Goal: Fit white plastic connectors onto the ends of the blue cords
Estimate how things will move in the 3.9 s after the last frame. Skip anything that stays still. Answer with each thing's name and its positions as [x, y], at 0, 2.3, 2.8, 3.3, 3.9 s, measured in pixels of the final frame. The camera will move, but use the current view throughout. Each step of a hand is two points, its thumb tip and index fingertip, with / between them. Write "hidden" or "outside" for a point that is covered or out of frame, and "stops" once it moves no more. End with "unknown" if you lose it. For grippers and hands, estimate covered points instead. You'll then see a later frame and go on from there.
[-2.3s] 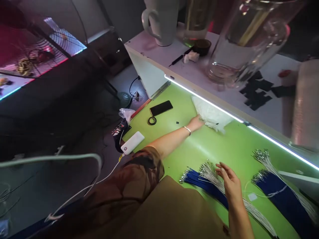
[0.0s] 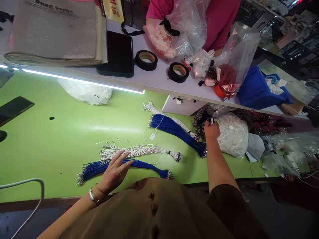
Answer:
large bag of white connectors: [231, 135] outside outside [2, 82] outside
small black cutter: hidden outside [73, 99] [107, 123] [14, 105]
left hand: [127, 166]/[133, 163] outside unknown
right hand: [207, 124]/[212, 122] outside [72, 101]/[76, 94] [107, 122]/[108, 125] [11, 107]/[22, 105]

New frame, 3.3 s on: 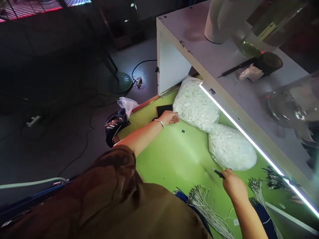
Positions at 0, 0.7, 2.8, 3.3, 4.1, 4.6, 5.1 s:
large bag of white connectors: [196, 104] [195, 102] [195, 110] [196, 107] [196, 102] [196, 101] [190, 98]
small black cutter: [219, 174] [185, 118] [189, 120] [192, 122] [196, 126] [205, 119] [194, 112]
left hand: [181, 112]/[177, 116] [178, 119]/[175, 120] [194, 96]/[192, 97] unknown
right hand: [222, 175]/[218, 177] [186, 121]/[187, 118] [190, 122]/[189, 119] unknown

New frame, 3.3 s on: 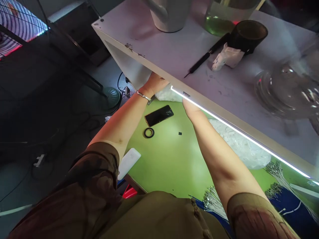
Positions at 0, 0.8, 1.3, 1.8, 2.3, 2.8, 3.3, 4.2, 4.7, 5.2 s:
large bag of white connectors: [185, 105] [183, 100] [183, 98] [177, 97] [179, 98] [176, 98] [175, 100] [172, 110] [176, 109] [180, 107]
black smartphone: [159, 116] [159, 116] [159, 116] [159, 116] [159, 116] [163, 114] [155, 115] [147, 107] [148, 110] [146, 111]
small black cutter: [186, 122] [192, 125] [199, 115] [184, 112] [186, 116] [203, 106] [199, 109] [188, 123] [198, 130] [209, 138]

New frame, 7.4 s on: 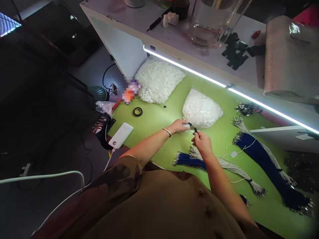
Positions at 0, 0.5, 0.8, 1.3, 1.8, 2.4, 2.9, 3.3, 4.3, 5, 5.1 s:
small black cutter: [195, 131] [196, 133] [196, 135] [201, 136] [206, 135] [205, 137] [199, 135] [201, 133] [204, 133] [200, 137] [201, 139]
left hand: [189, 129]/[190, 129] [203, 126]/[215, 107] [204, 127]/[213, 107] [207, 123]/[209, 105] [208, 121]/[207, 104] [208, 119]/[206, 103] [207, 119]/[206, 104] [207, 119]/[206, 104] [207, 117]/[207, 103] stops
right hand: [195, 134]/[192, 135] [197, 135]/[195, 136] [194, 137]/[191, 139] [203, 137]/[201, 139] [205, 139]/[203, 139] [204, 140]/[203, 138] [200, 140]/[199, 137] [201, 136]/[200, 134] [204, 137]/[203, 134] [201, 140]/[202, 137] [203, 140]/[203, 137]

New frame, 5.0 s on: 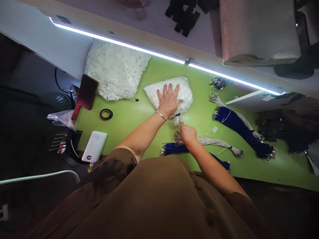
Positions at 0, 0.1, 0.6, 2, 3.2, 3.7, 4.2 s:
small black cutter: [180, 123] [182, 125] [181, 116] [179, 116] [196, 123] [191, 117] [194, 122]
left hand: [181, 101]/[178, 85] [181, 100]/[178, 85] [181, 100]/[177, 85] [180, 99]/[176, 84] [176, 118]/[175, 122] [172, 119]/[175, 118] [174, 120]/[175, 122]
right hand: [182, 127]/[183, 123] [183, 126]/[184, 122] [181, 120]/[181, 115] [180, 118]/[180, 117] [179, 116]/[180, 116] [186, 114]/[183, 117] unknown

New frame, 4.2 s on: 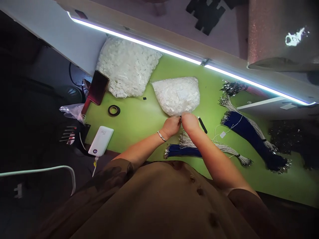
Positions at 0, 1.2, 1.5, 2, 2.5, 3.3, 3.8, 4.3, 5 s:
small black cutter: [202, 125] [201, 122] [193, 122] [188, 118] [190, 118] [192, 117] [187, 117] [191, 118] [200, 119]
left hand: [181, 121]/[182, 123] [194, 107]/[197, 87] [193, 106]/[196, 85] [194, 105]/[195, 84] [196, 101]/[194, 83] [197, 99]/[193, 83] [196, 100]/[193, 84] [195, 99]/[192, 84] [194, 99]/[191, 84]

